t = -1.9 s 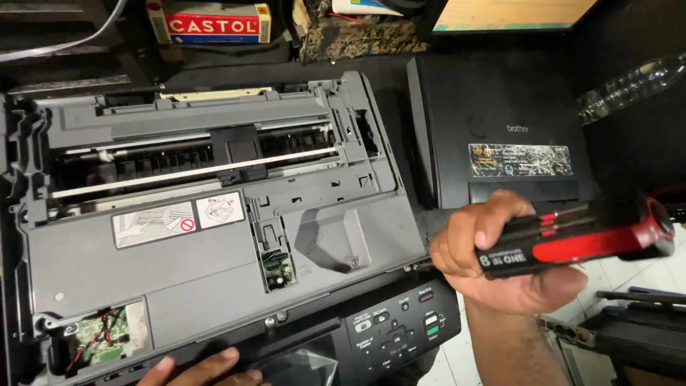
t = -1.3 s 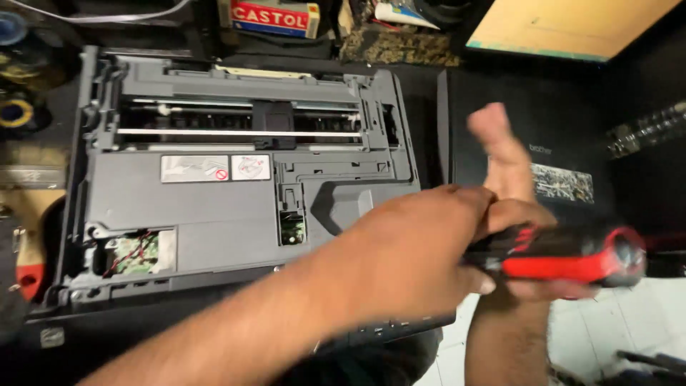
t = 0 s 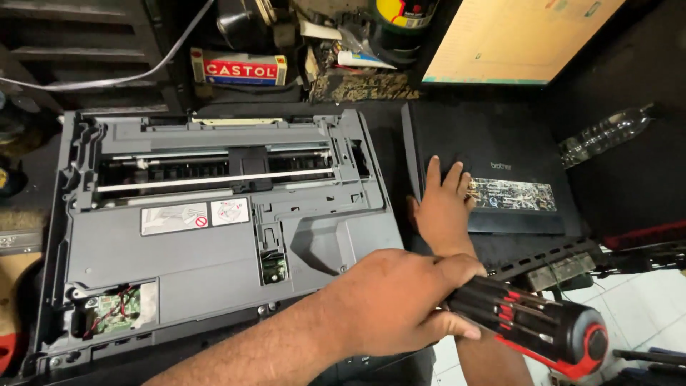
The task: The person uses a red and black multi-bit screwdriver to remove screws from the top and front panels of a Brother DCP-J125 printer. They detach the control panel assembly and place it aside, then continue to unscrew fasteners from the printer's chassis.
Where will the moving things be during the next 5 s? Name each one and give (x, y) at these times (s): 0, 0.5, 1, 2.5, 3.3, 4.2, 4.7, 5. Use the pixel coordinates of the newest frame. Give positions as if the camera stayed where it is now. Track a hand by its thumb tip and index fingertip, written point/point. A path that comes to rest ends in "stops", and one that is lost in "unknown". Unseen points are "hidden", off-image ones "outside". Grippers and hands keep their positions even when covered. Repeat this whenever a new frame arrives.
red and black multi-bit screwdriver: (517, 320) (490, 258) (495, 252) (477, 277) (495, 248) (517, 255) (510, 245) (506, 249)
black Brother scanner lid: (491, 172) (490, 179) (474, 177) stops
left hand: (479, 329)/(473, 277) (474, 298)/(464, 243) (467, 297)/(445, 258) (465, 311)/(462, 256) (490, 300)/(499, 223) (492, 313)/(466, 241) (501, 321)/(470, 242) (469, 302)/(484, 256)
right hand: (413, 196)/(439, 158) (415, 218)/(434, 176) (546, 297)/(558, 189) (543, 292)/(549, 280) (527, 273)/(484, 256) (568, 314)/(543, 182) (533, 331)/(537, 186) (534, 294)/(513, 201)

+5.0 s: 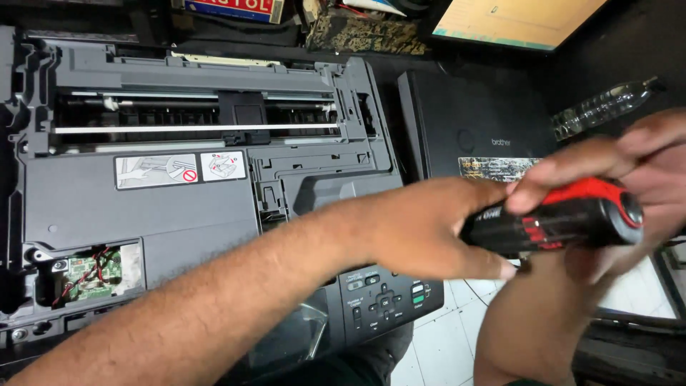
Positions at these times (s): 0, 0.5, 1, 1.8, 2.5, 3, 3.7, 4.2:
red and black multi-bit screwdriver: (547, 222) (552, 215) (544, 238) (542, 231) (542, 205) (539, 201) (536, 210) (557, 195)
left hand: (508, 277)/(514, 228) (489, 288)/(499, 212) (455, 247)/(466, 248) (452, 258)/(447, 251) (444, 261)/(437, 236) (443, 256)/(444, 240) (442, 271)/(427, 235) (391, 236)/(405, 233)
right hand: (575, 269)/(560, 170) (667, 264)/(616, 170) (639, 198)/(580, 214) (636, 317)/(596, 171) (523, 231)/(572, 142) (531, 211)/(567, 149) (556, 253)/(571, 136) (632, 211)/(605, 124)

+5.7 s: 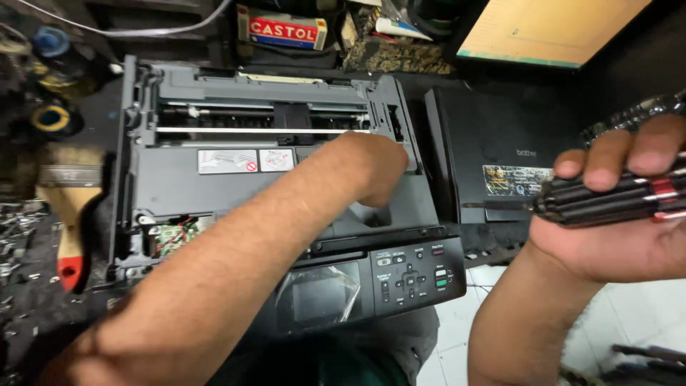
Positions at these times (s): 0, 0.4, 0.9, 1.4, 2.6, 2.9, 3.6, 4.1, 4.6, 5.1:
red and black multi-bit screwdriver: (616, 196) (467, 130) (370, 152) (366, 157) (355, 235) (354, 197) (360, 228) (363, 196) (365, 187) (343, 176)
left hand: (368, 186)/(376, 190) (365, 219)/(369, 199) (336, 235)/(325, 226) (325, 236)/(322, 232) (340, 281)/(359, 213) (364, 285)/(329, 198) (343, 268)/(358, 185) (352, 278)/(344, 198) (339, 238)/(331, 238) (334, 246)/(319, 238)
right hand: outside/(654, 171) (487, 115)/(479, 55) (359, 147)/(373, 105) (353, 168)/(367, 117) (351, 246)/(301, 236) (369, 294)/(336, 141) (366, 233)/(317, 187) (351, 222)/(335, 124) (392, 235)/(366, 99) (370, 205)/(328, 105)

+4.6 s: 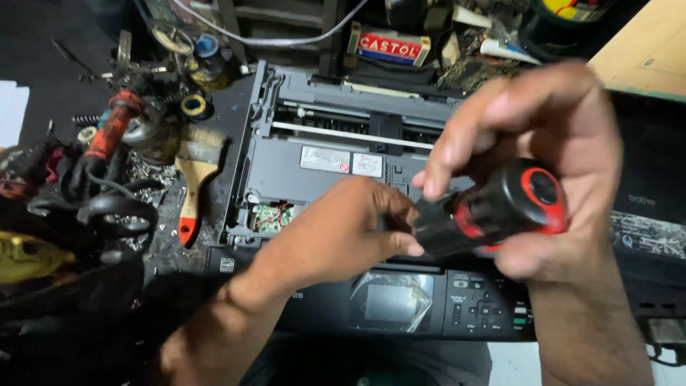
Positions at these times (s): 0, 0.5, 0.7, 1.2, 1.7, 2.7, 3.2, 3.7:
red and black multi-bit screwdriver: (488, 211) (464, 196) (465, 199) (476, 194) (482, 199) (490, 169) (529, 160) outside
left hand: (420, 252)/(412, 251) (413, 259)/(400, 247) (422, 268)/(401, 233) (420, 272)/(393, 229) (417, 264)/(397, 238) (388, 246)/(384, 229) (387, 250)/(379, 246) (378, 245)/(368, 252)
right hand: (512, 262)/(502, 127) (493, 229)/(457, 128) (459, 273)/(455, 137) (441, 234)/(442, 138) (454, 257)/(449, 129) (471, 198)/(477, 109) (505, 173)/(542, 97) outside

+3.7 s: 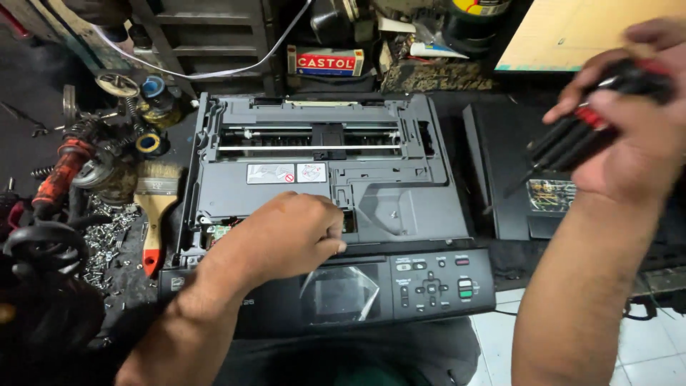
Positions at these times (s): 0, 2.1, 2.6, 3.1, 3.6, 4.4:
left hand: (322, 242)/(311, 250) (244, 270)/(211, 238) (248, 270)/(217, 240) stops
right hand: (593, 101)/(623, 41) outside outside outside outside outside

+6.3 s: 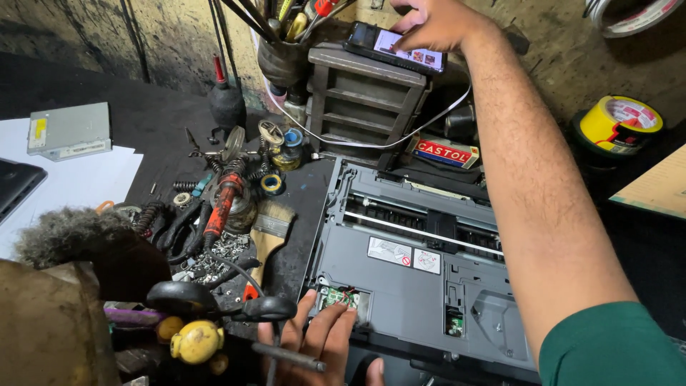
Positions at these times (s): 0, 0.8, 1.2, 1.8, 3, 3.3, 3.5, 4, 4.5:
red and black multi-bit screwdriver: hidden hidden hidden hidden hidden (577, 257) (574, 249) (561, 201) (393, 208)
left hand: (380, 357)/(351, 313) (380, 357)/(351, 311) (376, 355)/(351, 310) (255, 338)/(273, 318) (328, 357)/(315, 305) (326, 360)/(312, 307) (328, 363)/(315, 317) (340, 357)/(331, 301) (346, 291)/(354, 290)
right hand: (398, 53)/(392, 3) (394, 47)/(393, 21) (538, 174)/(545, 87) outside/(641, 346) (530, 280)/(526, 272) (581, 263)/(575, 273) (625, 250)/(619, 259) (589, 216)/(551, 180) (364, 241)/(385, 171)

